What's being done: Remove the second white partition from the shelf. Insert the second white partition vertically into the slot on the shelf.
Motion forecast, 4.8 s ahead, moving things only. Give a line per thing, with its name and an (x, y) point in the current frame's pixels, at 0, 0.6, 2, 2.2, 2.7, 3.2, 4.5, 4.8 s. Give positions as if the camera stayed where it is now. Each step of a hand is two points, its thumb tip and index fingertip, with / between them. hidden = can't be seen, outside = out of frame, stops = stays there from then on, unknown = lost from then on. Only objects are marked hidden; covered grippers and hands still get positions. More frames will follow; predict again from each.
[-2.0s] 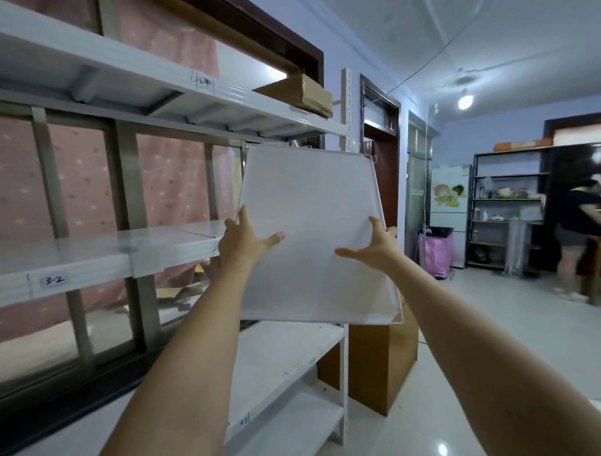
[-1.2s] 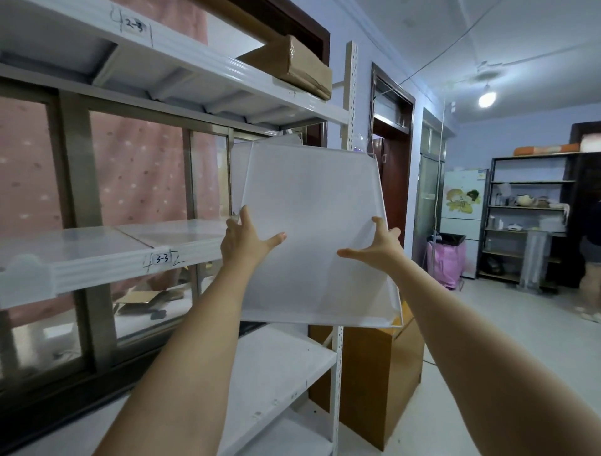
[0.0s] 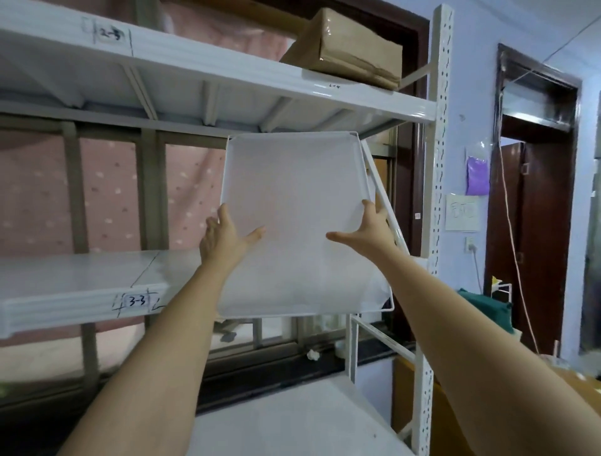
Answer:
white partition panel: (299, 226) (286, 225) (280, 191) (286, 189) (272, 189) (264, 196) (268, 189) (269, 192)
left hand: (265, 228)/(222, 204) (254, 225)/(206, 219) (272, 189)/(276, 155) (289, 187)/(289, 148) (299, 186)/(265, 152) (279, 163)/(254, 106) (276, 162)/(262, 126) (287, 161)/(268, 125)
right hand: (327, 233)/(365, 199) (340, 203)/(341, 186) (249, 259)/(270, 198) (255, 254)/(275, 197) (267, 245)/(266, 183) (267, 247)/(258, 192) (267, 233)/(269, 184) (260, 243)/(262, 190)

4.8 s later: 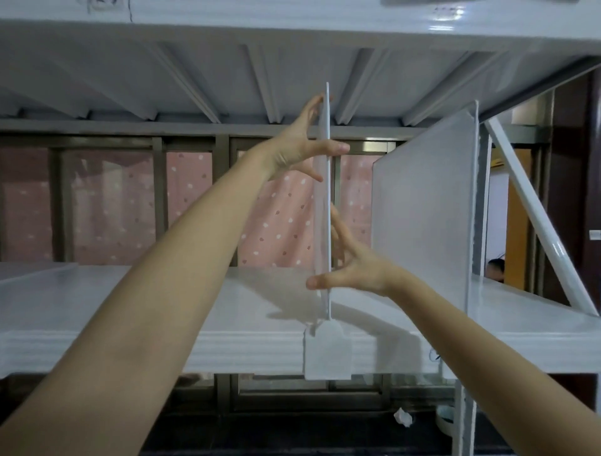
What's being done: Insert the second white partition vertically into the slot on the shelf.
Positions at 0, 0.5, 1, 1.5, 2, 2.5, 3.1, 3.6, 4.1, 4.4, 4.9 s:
white partition panel: (324, 202) (331, 205) (329, 203) (325, 202) (323, 205) (323, 204) (323, 202) (323, 205) (320, 212) (318, 217) (279, 222)
white plastic partition clip: (328, 352) (328, 352) (328, 352) (328, 352) (328, 352) (328, 352) (328, 347) (328, 347) (324, 349) (322, 348) (280, 348)
left hand: (351, 150)/(328, 102) (364, 157)/(350, 88) (360, 149)/(346, 94) (352, 159)/(332, 100) (351, 165)/(329, 104) (348, 333)/(336, 259) (317, 382)/(302, 328) (316, 365)/(302, 325) (319, 353)/(301, 322) (318, 350)/(299, 322) (280, 352)/(257, 321)
right hand: (300, 285)/(315, 198) (307, 287)/(328, 198) (309, 285)/(324, 200) (307, 296)/(318, 210) (302, 303)/(320, 219) (328, 367)/(324, 277) (337, 364)/(343, 320) (335, 363)/(343, 320) (328, 355)/(339, 319) (324, 358)/(335, 317) (285, 358)/(294, 317)

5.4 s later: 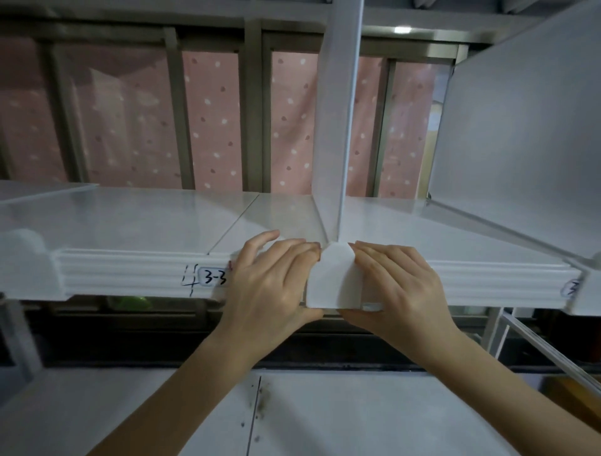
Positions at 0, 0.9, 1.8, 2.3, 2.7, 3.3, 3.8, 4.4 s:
white partition panel: (336, 115) (348, 117) (293, 127) (265, 130) (269, 130) (261, 96) (263, 117) (263, 117)
white plastic partition clip: (334, 277) (334, 278) (252, 275) (220, 274) (221, 274) (224, 270) (162, 304) (162, 304)
left hand: (323, 284)/(308, 249) (326, 295)/(311, 254) (243, 287)/(232, 250) (206, 292)/(196, 255) (205, 295)/(204, 252) (213, 317)/(196, 251) (140, 360)/(134, 257) unknown
right hand: (341, 289)/(354, 248) (325, 288)/(353, 244) (248, 286)/(273, 240) (214, 279)/(242, 239) (224, 280)/(239, 240) (237, 312)/(246, 248) (214, 342)/(226, 257) unknown

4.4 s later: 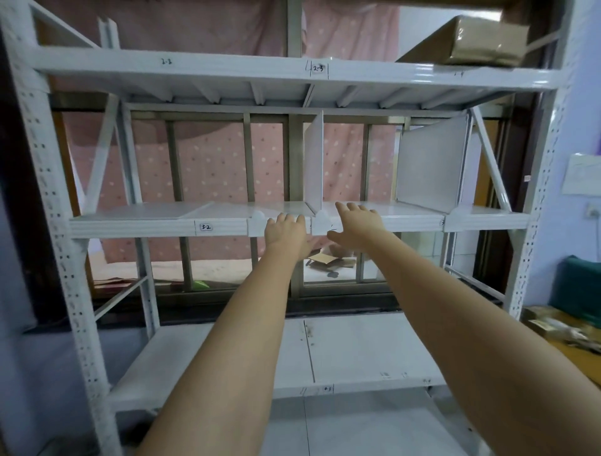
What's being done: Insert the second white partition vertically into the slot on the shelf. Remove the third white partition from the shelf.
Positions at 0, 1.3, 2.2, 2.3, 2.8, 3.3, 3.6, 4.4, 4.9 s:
left hand: (314, 236)/(298, 213) (181, 254)/(162, 226) outside outside (36, 234)/(31, 212) (105, 207)/(104, 197) (121, 210)/(115, 209) (125, 205)/(114, 213) (124, 202)/(111, 206)
right hand: (328, 230)/(338, 203) (199, 258)/(209, 218) (10, 272)/(37, 243) (23, 269)/(48, 243) (77, 215)/(97, 204) (143, 200)/(160, 194) (166, 204)/(184, 202) (169, 207)/(180, 212) (171, 200)/(190, 201)

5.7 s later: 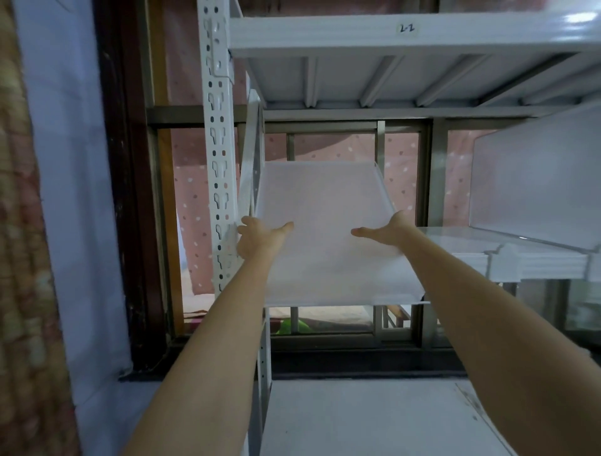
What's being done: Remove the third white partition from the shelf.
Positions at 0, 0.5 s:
white partition panel: (327, 233) (333, 278)
left hand: (292, 221)/(249, 221) (305, 303)/(236, 250)
right hand: (352, 229)/(397, 216) (359, 308)/(423, 250)

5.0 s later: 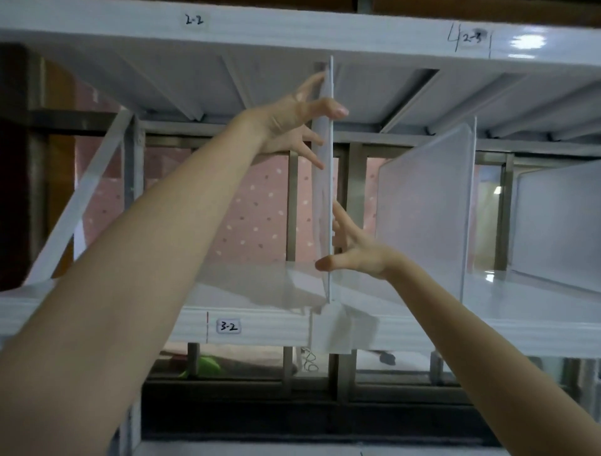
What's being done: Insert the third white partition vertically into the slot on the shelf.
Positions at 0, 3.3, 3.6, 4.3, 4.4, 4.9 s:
white partition panel: (326, 183) (332, 200) stops
left hand: (349, 119)/(332, 81) (362, 148)/(337, 122) (344, 222)/(332, 200) (337, 372)/(330, 302) (330, 373)/(322, 305) (323, 341)/(308, 309)
right hand: (306, 267)/(313, 191) (315, 272)/(332, 216) (333, 321)/(334, 258) (342, 370)/(343, 308) (339, 370)/(342, 310) (336, 349)/(345, 307)

